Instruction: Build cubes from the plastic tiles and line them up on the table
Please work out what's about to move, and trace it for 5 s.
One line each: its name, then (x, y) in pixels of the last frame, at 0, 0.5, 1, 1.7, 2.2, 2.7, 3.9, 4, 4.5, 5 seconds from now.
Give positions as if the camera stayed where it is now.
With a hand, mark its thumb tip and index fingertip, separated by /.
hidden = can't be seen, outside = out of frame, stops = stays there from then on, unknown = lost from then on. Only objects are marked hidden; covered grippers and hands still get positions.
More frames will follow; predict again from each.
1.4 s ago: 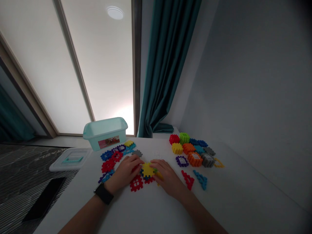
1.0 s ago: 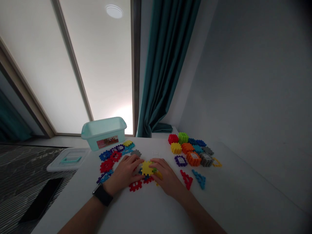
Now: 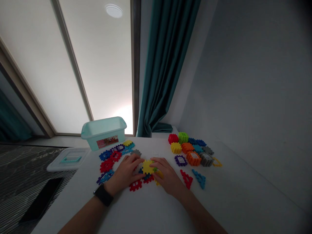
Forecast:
solid yellow square tile: (148, 167) (147, 164) (147, 163) (150, 169) (149, 171) (149, 168) (149, 164) (151, 163) (156, 155) (170, 146)
left hand: (143, 176)/(145, 162) (143, 171)/(144, 159) (142, 170)/(145, 158) (144, 166)/(144, 170) (145, 165)/(142, 173) (145, 170)/(145, 170) (143, 173)/(145, 161) (145, 171)/(146, 159) (150, 162)/(153, 151) (166, 152)/(166, 144)
right hand: (155, 174)/(150, 169) (156, 170)/(150, 167) (155, 170)/(151, 168) (155, 166)/(156, 170) (154, 166)/(155, 170) (157, 170)/(152, 172) (155, 172)/(152, 165) (157, 171)/(153, 164) (161, 163)/(158, 157) (189, 152)/(186, 145)

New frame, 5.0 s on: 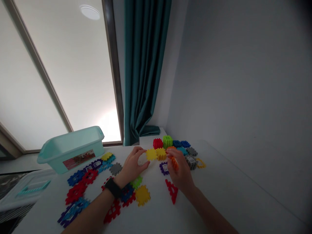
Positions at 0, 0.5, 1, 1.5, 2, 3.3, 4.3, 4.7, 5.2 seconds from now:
solid yellow square tile: (152, 155) (160, 150) stops
left hand: (148, 162)/(148, 153) (157, 155)/(157, 149) (158, 155)/(157, 149) (159, 155)/(157, 149) (159, 156)/(157, 150) (159, 156)/(157, 149) (154, 159)/(153, 155) (137, 171)/(138, 168) (127, 198)/(129, 184)
right hand: (170, 161)/(166, 154) (178, 161)/(174, 154) (177, 161)/(174, 154) (177, 161)/(174, 153) (176, 162)/(172, 153) (175, 162)/(171, 153) (171, 164)/(166, 158) (162, 171)/(157, 170) (145, 187)/(140, 189)

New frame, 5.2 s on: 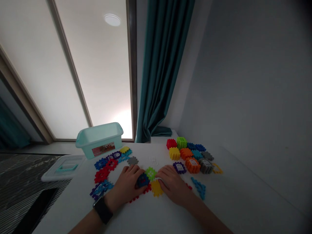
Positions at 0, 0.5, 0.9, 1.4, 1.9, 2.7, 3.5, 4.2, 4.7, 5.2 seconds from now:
blue square window tile: (142, 180) (142, 177) (147, 176) (149, 179) (149, 176) (148, 177) (146, 175) (146, 174) (148, 178) (149, 182)
left hand: (144, 188)/(146, 176) (140, 184)/(143, 171) (144, 185)/(146, 177) (146, 188)/(150, 175) (144, 184)/(144, 171) (142, 185)/(144, 173) (140, 183)/(142, 169) (141, 183)/(143, 170) (142, 178)/(142, 181) (143, 177)/(142, 185)
right hand: (161, 180)/(156, 181) (151, 174)/(145, 170) (153, 184)/(147, 171) (152, 187)/(149, 173) (152, 184)/(149, 170) (156, 180)/(152, 177) (156, 180)/(150, 176) (153, 181)/(150, 179) (155, 176)/(155, 178) (154, 174)/(155, 181)

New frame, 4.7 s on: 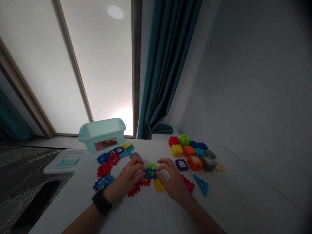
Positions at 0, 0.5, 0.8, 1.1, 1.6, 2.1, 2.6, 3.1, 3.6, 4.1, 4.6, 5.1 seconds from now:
blue square window tile: (151, 174) (152, 177) (150, 178) (151, 174) (149, 172) (151, 170) (159, 170) (187, 166) (201, 156) (201, 143) (195, 142) (193, 143)
left hand: (145, 173)/(145, 176) (146, 172)/(145, 180) (146, 172)/(145, 177) (146, 173)/(144, 176) (145, 177)/(145, 173) (142, 180)/(146, 165) (149, 177)/(155, 163) (179, 174)/(184, 161) (175, 162)/(178, 161) (173, 164)/(174, 165) stops
right hand: (158, 172)/(158, 173) (157, 170)/(158, 176) (156, 172)/(157, 177) (157, 174)/(156, 176) (157, 175)/(155, 179) (155, 178)/(153, 171) (167, 177)/(161, 170) (197, 175)/(191, 169) (210, 163)/(208, 160) (207, 147)/(205, 144) (202, 146)/(199, 142) (201, 147)/(198, 144)

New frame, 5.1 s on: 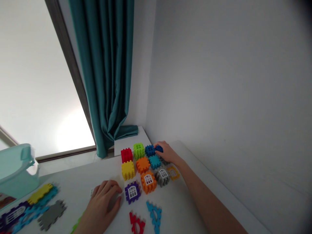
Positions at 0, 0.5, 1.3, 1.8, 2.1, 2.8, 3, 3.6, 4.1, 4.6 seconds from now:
left hand: (117, 198)/(120, 196) (117, 199)/(120, 196) (118, 198)/(121, 196) (117, 199)/(120, 197) (118, 198)/(121, 196) (117, 199)/(121, 197) (117, 200)/(121, 199) (94, 203)/(99, 200) outside outside
right hand: (157, 152)/(154, 149) (157, 153)/(154, 150) (156, 152)/(153, 150) (157, 153)/(154, 150) (157, 153)/(154, 150) (154, 157)/(151, 155) (153, 160)/(150, 159) (135, 183)/(131, 182) (92, 218)/(87, 219) outside

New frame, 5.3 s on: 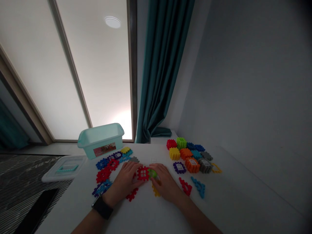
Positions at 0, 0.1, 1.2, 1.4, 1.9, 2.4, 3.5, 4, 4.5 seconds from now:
left hand: (143, 180)/(143, 168) (143, 178)/(143, 167) (141, 177)/(142, 165) (141, 178)/(141, 166) (140, 177)/(139, 168) (142, 178)/(143, 170) (140, 173)/(142, 174) (143, 180)/(144, 168) (140, 179)/(142, 166)
right hand: (153, 178)/(147, 169) (152, 179)/(147, 167) (152, 179)/(147, 170) (152, 179)/(148, 170) (152, 179)/(146, 178) (156, 177)/(150, 177) (155, 174)/(151, 173) (153, 169)/(153, 170) (153, 176)/(149, 170)

